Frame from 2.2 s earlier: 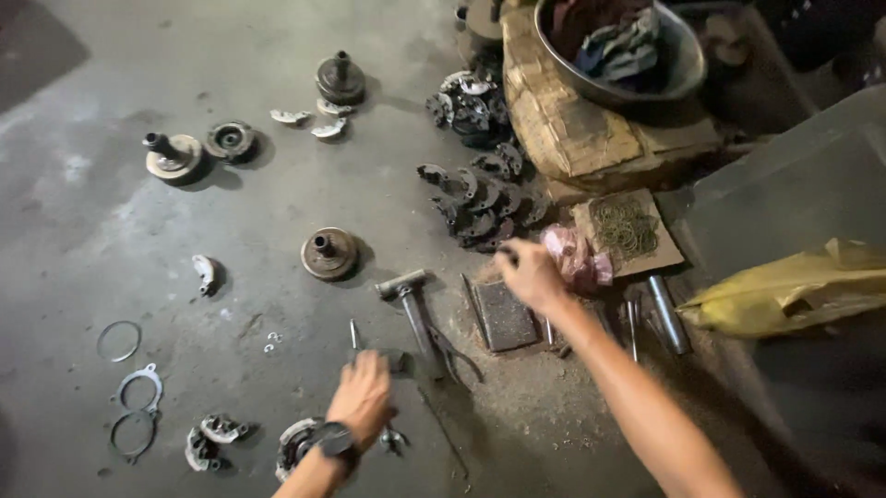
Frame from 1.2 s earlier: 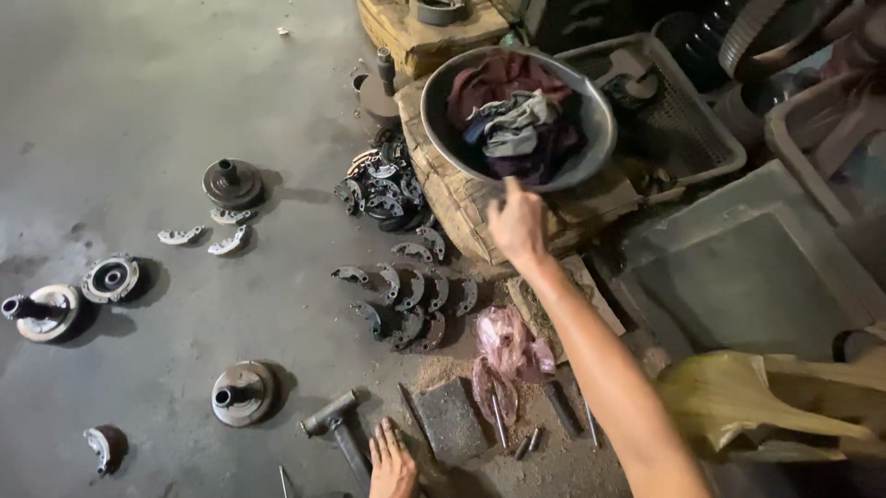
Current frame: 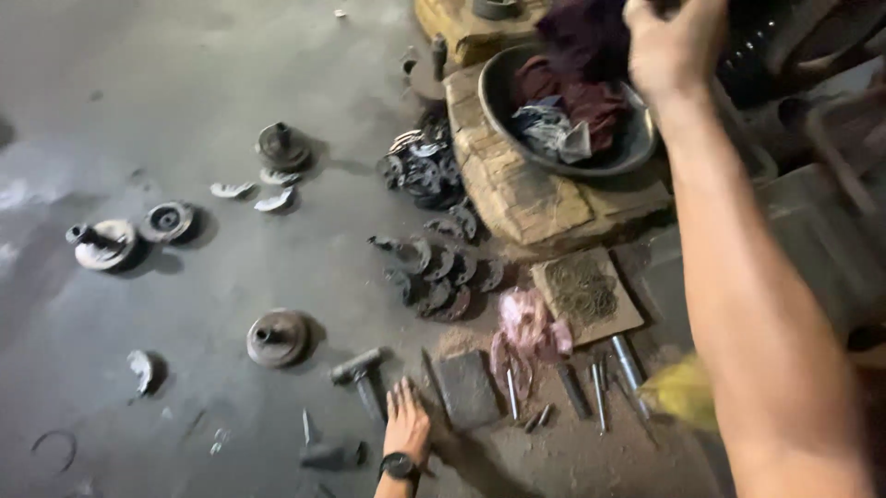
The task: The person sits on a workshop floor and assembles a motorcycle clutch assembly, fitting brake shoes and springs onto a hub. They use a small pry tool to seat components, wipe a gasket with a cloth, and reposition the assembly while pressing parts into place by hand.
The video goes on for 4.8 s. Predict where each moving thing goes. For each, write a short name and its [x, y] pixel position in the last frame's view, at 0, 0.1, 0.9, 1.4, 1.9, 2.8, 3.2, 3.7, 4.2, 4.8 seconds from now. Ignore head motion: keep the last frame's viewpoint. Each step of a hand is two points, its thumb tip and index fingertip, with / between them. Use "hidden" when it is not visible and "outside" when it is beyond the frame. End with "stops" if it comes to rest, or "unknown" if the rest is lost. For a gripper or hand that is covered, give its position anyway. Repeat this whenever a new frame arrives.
purple cloth rag: [588, 39] [561, 77] hidden outside outside outside outside outside outside outside
left hand: [424, 441]/[410, 396] [417, 414]/[409, 383] outside outside outside/[120, 486] outside outside outside outside outside
right hand: outside [626, 17]/outside outside outside outside outside outside outside outside outside

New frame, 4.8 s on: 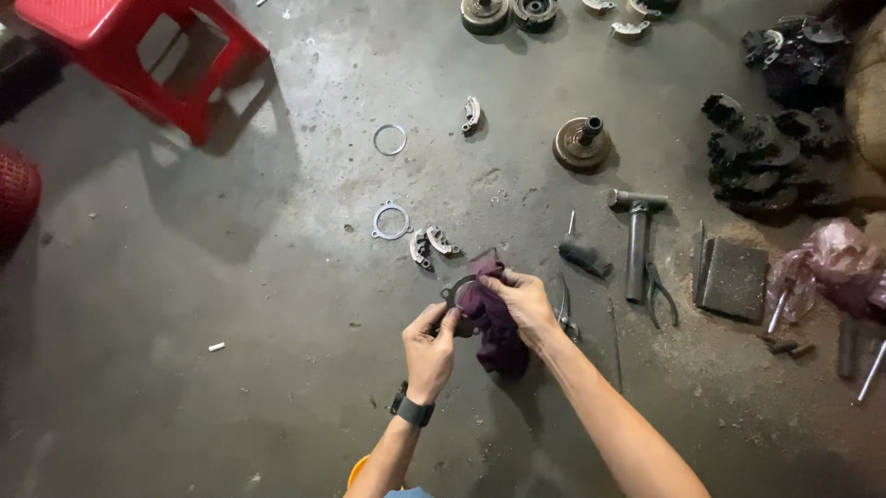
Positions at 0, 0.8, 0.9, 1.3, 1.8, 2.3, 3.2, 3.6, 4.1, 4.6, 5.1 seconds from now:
wide three-tab metal gasket ring: [467, 300] [460, 291] [477, 295] [486, 301] [473, 290] [472, 290] [486, 312] [487, 312] [502, 319] [489, 315] [422, 311]
left hand: [456, 312]/[461, 309] [437, 299]/[444, 292] [438, 295]/[447, 289] [474, 311]/[480, 306] [456, 301]/[464, 301] [459, 306]/[464, 297] [473, 312]/[479, 309] [474, 319]/[477, 313] [468, 302]/[467, 286] [466, 315]/[469, 316] [396, 283]/[395, 281]
right hand: [487, 278]/[482, 274] [489, 284]/[480, 276] [492, 279]/[487, 271] [504, 288]/[492, 281] [501, 286]/[494, 285] [501, 284]/[493, 279] [498, 284]/[495, 288] [495, 285]/[494, 292] [504, 290]/[510, 297] [504, 295]/[508, 298] [518, 298]/[508, 299]

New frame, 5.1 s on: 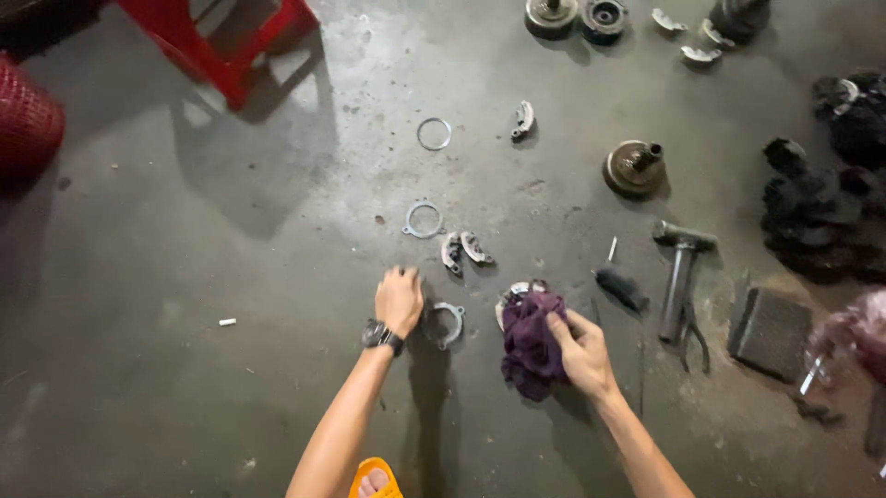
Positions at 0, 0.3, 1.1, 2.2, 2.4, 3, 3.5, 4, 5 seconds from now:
purple cloth rag: [532, 342] [532, 345] [534, 335] [552, 329] [552, 326] [539, 323] [560, 318] [550, 331] [543, 334]
thin three-tab metal gasket ring: [424, 220] [430, 218] [522, 303] [542, 304] [548, 287] [535, 294] [547, 303] [540, 299] [476, 282]
left hand: [419, 280]/[417, 277] [422, 219]/[410, 213] [504, 311]/[507, 300] [521, 305]/[527, 293] [519, 299]/[523, 294] [505, 304]/[509, 300] [528, 301]/[527, 290] [509, 290]/[513, 290] [458, 282]/[462, 278]
right hand: [552, 318]/[540, 316] [543, 333]/[534, 324] [514, 295]/[522, 288] [543, 283]/[546, 274] [555, 284]/[547, 278] [557, 293]/[546, 291] [595, 266]/[585, 275] [553, 292]/[541, 295] [542, 316]/[543, 308]

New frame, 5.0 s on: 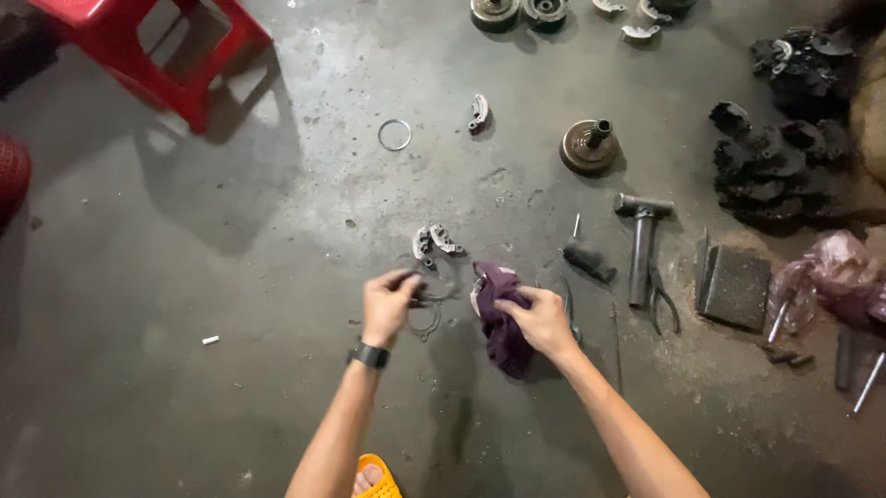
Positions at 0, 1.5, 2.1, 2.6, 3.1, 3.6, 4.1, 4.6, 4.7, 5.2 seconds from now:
purple cloth rag: [503, 321] [503, 336] [499, 330] [502, 326] [506, 314] [497, 313] [505, 306] [516, 312] [514, 306] [498, 305]
thin three-tab metal gasket ring: [432, 278] [405, 316] stops
plain thin metal ring: [395, 134] [388, 131] [382, 185] [465, 297] [481, 290] [478, 284] [482, 272] [495, 284] [495, 279] [460, 265]
left hand: [419, 281]/[423, 276] [402, 183]/[400, 172] [376, 192]/[373, 179] [438, 280]/[449, 269] [464, 276]/[463, 269] [457, 272]/[460, 268] [474, 278]/[473, 278] [483, 288]/[486, 273] [477, 287]/[488, 277] [447, 279]/[451, 273]
right hand: [500, 303]/[501, 296] [498, 326]/[516, 310] [496, 321]/[513, 307] [504, 292]/[494, 266] [500, 279]/[493, 267] [520, 254]/[513, 253] [505, 271]/[497, 257] [529, 277]/[517, 259] [522, 280]/[509, 261] [498, 275]/[496, 263]

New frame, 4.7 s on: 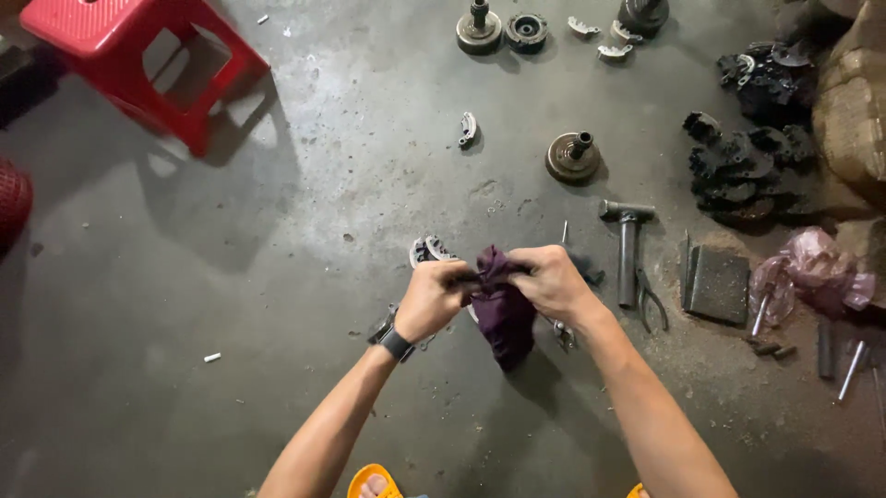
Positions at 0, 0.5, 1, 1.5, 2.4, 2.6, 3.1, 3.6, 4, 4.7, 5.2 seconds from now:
purple cloth rag: [504, 310] [489, 310] [544, 291] outside hidden hidden hidden hidden hidden hidden hidden
wide three-tab metal gasket ring: [402, 331] [402, 331] [402, 331] [402, 331] [402, 331] [402, 331] [402, 331] [417, 324] [471, 312] stops
thin three-tab metal gasket ring: [402, 327] [402, 327] [402, 327] [402, 327] [402, 327] [386, 329] [355, 333] stops
plain thin metal ring: [483, 279] [449, 274] [575, 244] [497, 222] [449, 377] stops
left hand: [469, 293]/[479, 283] [441, 288]/[445, 283] [525, 235]/[533, 243] [471, 225]/[476, 232] [393, 331]/[391, 328] [382, 321]/[371, 312] [386, 319]/[378, 305] [411, 327]/[410, 322] [456, 320]/[456, 320] [457, 322]/[445, 330] [457, 325]/[451, 333]
right hand: [510, 285]/[498, 268] [488, 281]/[486, 271] [563, 296]/[547, 261] outside [446, 342]/[443, 326] [481, 321]/[493, 311] [494, 323]/[519, 315] [487, 320]/[490, 314] [496, 311]/[492, 315] [495, 315]/[500, 319] [498, 310]/[500, 312]

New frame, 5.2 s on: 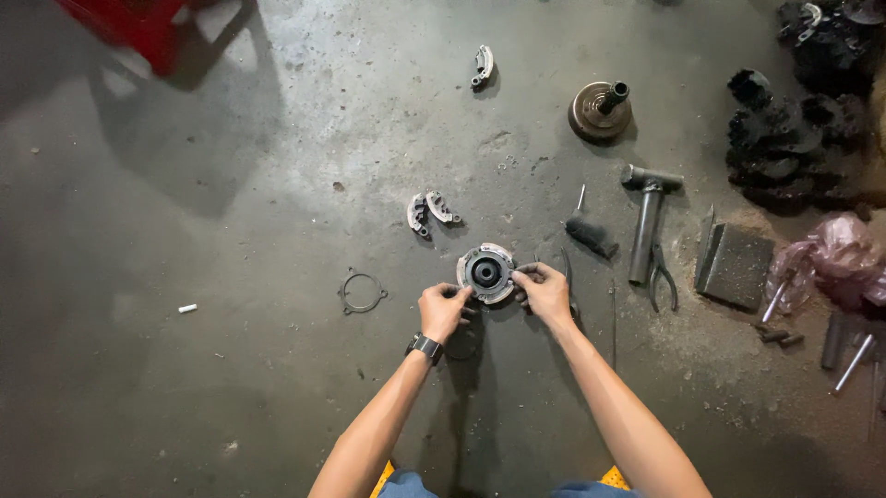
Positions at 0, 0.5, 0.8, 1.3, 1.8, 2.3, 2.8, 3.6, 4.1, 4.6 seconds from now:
small metal pliers: [568, 282] [568, 282] [568, 282] [568, 282] [539, 267] [521, 273] [499, 266] [538, 260] [508, 260] [540, 266]
left hand: [469, 287]/[461, 294] [473, 295]/[473, 299] [472, 294]/[472, 302] [472, 294]/[473, 304] [471, 296]/[470, 306] [472, 296]/[471, 305] [474, 299]/[469, 307] [470, 277]/[452, 279] stops
right hand: [516, 274]/[516, 274] [516, 274]/[515, 275] [516, 273]/[516, 277] [549, 289]/[582, 291] [530, 260]/[530, 265] [506, 266]/[510, 260] [497, 255]/[496, 248] [531, 251]/[527, 245] [501, 249]/[498, 241] [529, 277]/[548, 277]

